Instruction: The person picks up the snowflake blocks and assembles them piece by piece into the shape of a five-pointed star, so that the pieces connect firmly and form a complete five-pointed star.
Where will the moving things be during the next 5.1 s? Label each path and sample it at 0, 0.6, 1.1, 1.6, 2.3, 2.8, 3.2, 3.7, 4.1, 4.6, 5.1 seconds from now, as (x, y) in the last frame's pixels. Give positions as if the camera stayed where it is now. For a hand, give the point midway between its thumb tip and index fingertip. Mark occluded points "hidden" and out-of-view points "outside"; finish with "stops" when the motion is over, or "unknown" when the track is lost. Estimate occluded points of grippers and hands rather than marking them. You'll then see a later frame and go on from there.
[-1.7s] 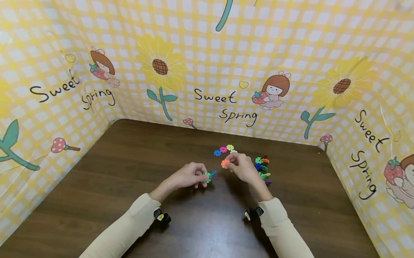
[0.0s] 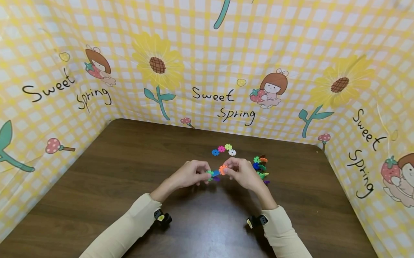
white, purple and green snowflake block cluster: (267, 182) (267, 182) (267, 182) (267, 182) (267, 182) (267, 182) (267, 182) (267, 182) (262, 180) (255, 176) (244, 168)
left hand: (204, 176) (206, 175) (206, 176) (208, 175) (211, 171) (217, 173) (216, 173) (215, 174) stops
right hand: (216, 169) (217, 167) (217, 168) (218, 168) (220, 166) (221, 168) (242, 163) (254, 174) (253, 178) (244, 179) (232, 170)

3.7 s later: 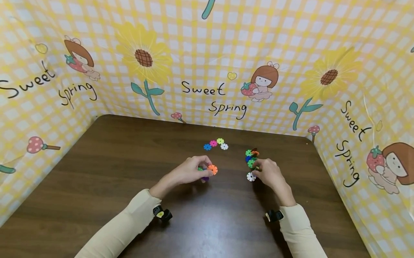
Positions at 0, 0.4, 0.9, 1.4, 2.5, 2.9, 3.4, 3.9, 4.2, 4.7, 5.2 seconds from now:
green, blue and purple snowflake block cluster: (203, 174) (203, 175) (201, 175) (201, 175) (198, 171) (200, 167) (201, 167) (202, 172) (197, 187) (197, 187) (193, 188)
orange snowflake block: (213, 170) (212, 170) (211, 171) (211, 170) (209, 168) (209, 166) (210, 167) (210, 172) (207, 180) (206, 178) (202, 177)
white, purple and green snowflake block cluster: (252, 176) (251, 178) (244, 176) (233, 169) (218, 163) (219, 163) (221, 163) (217, 164) (209, 166) (203, 163) (199, 162)
left hand: (206, 171) (206, 171) (205, 172) (205, 173) (202, 169) (203, 169) (204, 171) (205, 174) (206, 171) (203, 167) (199, 166)
right hand: (245, 169) (244, 173) (236, 175) (223, 166) (214, 160) (214, 160) (214, 163) (212, 163) (206, 161) (214, 147) (216, 145)

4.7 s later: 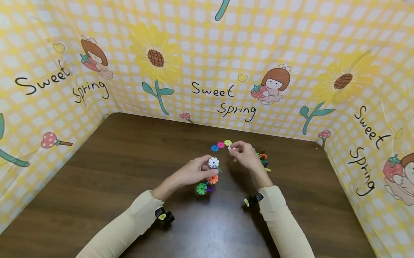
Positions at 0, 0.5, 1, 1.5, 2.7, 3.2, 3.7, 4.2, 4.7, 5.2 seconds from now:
green, blue and purple snowflake block cluster: (204, 188) (200, 189) (200, 187) (201, 183) (219, 179) (221, 181) (223, 182) (223, 186) (225, 185) (230, 184)
orange snowflake block: (213, 180) (209, 178) (208, 175) (207, 172) (218, 168) (219, 170) (221, 170) (222, 173) (222, 172) (225, 172)
white, purple and green snowflake block cluster: (214, 164) (210, 163) (207, 160) (206, 159) (209, 158) (211, 160) (212, 160) (212, 162) (211, 161) (214, 163)
white snowflake block: (232, 148) (232, 148) (230, 152) (223, 157) (224, 159) (224, 160) stops
left hand: (211, 168) (207, 168) (204, 164) (203, 161) (206, 158) (208, 161) (211, 161) (211, 163) (210, 161) (217, 163)
right hand: (222, 149) (224, 147) (223, 151) (216, 155) (217, 157) (217, 159) (218, 159) stops

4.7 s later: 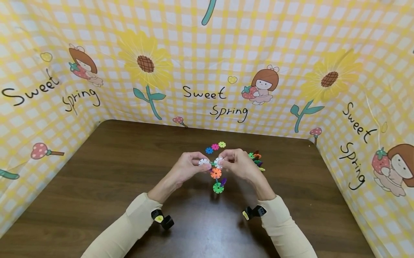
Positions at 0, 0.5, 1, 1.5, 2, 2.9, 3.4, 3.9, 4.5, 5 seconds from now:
green, blue and purple snowflake block cluster: (219, 186) (224, 185) (224, 188) (223, 187) (223, 189) (222, 189) (213, 191) (210, 192) stops
orange snowflake block: (216, 173) (219, 174) (219, 176) (217, 175) (217, 176) (216, 177) (210, 177) (210, 181) stops
white, purple and green snowflake block cluster: (205, 163) (208, 165) (205, 170) (202, 171) (202, 172) (202, 175) (199, 168) (202, 170) stops
white snowflake block: (219, 163) (219, 162) (219, 165) (215, 165) (216, 165) (215, 165) (212, 167) (214, 171) stops
green, yellow and purple snowflake block cluster: (262, 168) (262, 168) (262, 168) (254, 167) (249, 169) (240, 171) (228, 163) (225, 161) (224, 165) (223, 165)
left hand: (204, 163) (210, 164) (210, 168) (207, 169) (207, 169) (205, 167) (204, 168) (206, 173) (205, 174) (208, 176)
right hand: (211, 162) (213, 163) (233, 153) (248, 160) (247, 165) (233, 170) (224, 161) (221, 160) (220, 164) (220, 164)

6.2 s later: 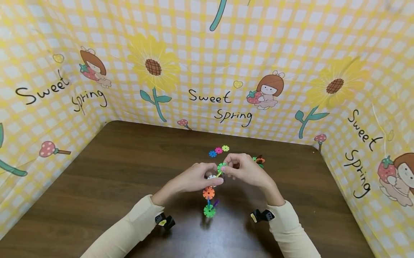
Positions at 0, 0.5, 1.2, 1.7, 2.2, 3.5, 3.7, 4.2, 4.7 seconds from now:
green, blue and purple snowflake block cluster: (210, 209) (212, 206) (208, 197) (208, 198) (209, 199) (219, 186) (221, 187) (222, 183) (224, 184)
orange snowflake block: (209, 193) (207, 192) (200, 186) (200, 187) (202, 187) (210, 179) (211, 178) (212, 175) (214, 176)
white, purple and green snowflake block cluster: (202, 189) (200, 190) (193, 184) (191, 185) (192, 186) (198, 179) (199, 179) (201, 176) (202, 177)
white snowflake block: (211, 180) (208, 180) (200, 176) (200, 177) (202, 179) (206, 171) (207, 170) stops
green, yellow and purple snowflake block cluster: (221, 170) (217, 169) (205, 162) (206, 163) (207, 164) (205, 156) stops
yellow snowflake block: (226, 148) (226, 148) (226, 148) (226, 153) (226, 160) (222, 163) stops
left hand: (214, 178) (208, 178) (199, 171) (199, 171) (200, 172) (203, 159) stops
right hand: (216, 169) (218, 157) (216, 148) (217, 152) (217, 160) (214, 165) stops

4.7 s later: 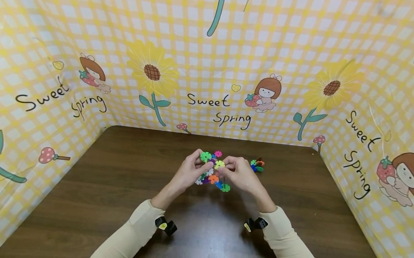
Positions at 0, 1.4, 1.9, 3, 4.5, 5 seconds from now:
green, blue and purple snowflake block cluster: (224, 187) (227, 191) (227, 190) (230, 195) stops
orange snowflake block: (213, 179) (216, 188) (216, 188) (218, 193) stops
white, purple and green snowflake block cluster: (201, 181) (203, 192) (205, 196) stops
white snowflake block: (209, 172) (209, 181) (209, 183) (209, 188) stops
green, yellow and purple snowflake block cluster: (206, 158) (204, 169) (202, 171) (204, 175) stops
yellow snowflake block: (219, 165) (217, 171) (215, 171) (217, 176) stops
dark blue and green snowflake block cluster: (257, 168) (257, 168) (257, 168) (247, 171) (230, 172) (230, 171)
left hand: (204, 161) (209, 170) (209, 172) (209, 177) stops
right hand: (211, 169) (228, 167) (250, 160) (236, 171) (220, 172) (219, 171)

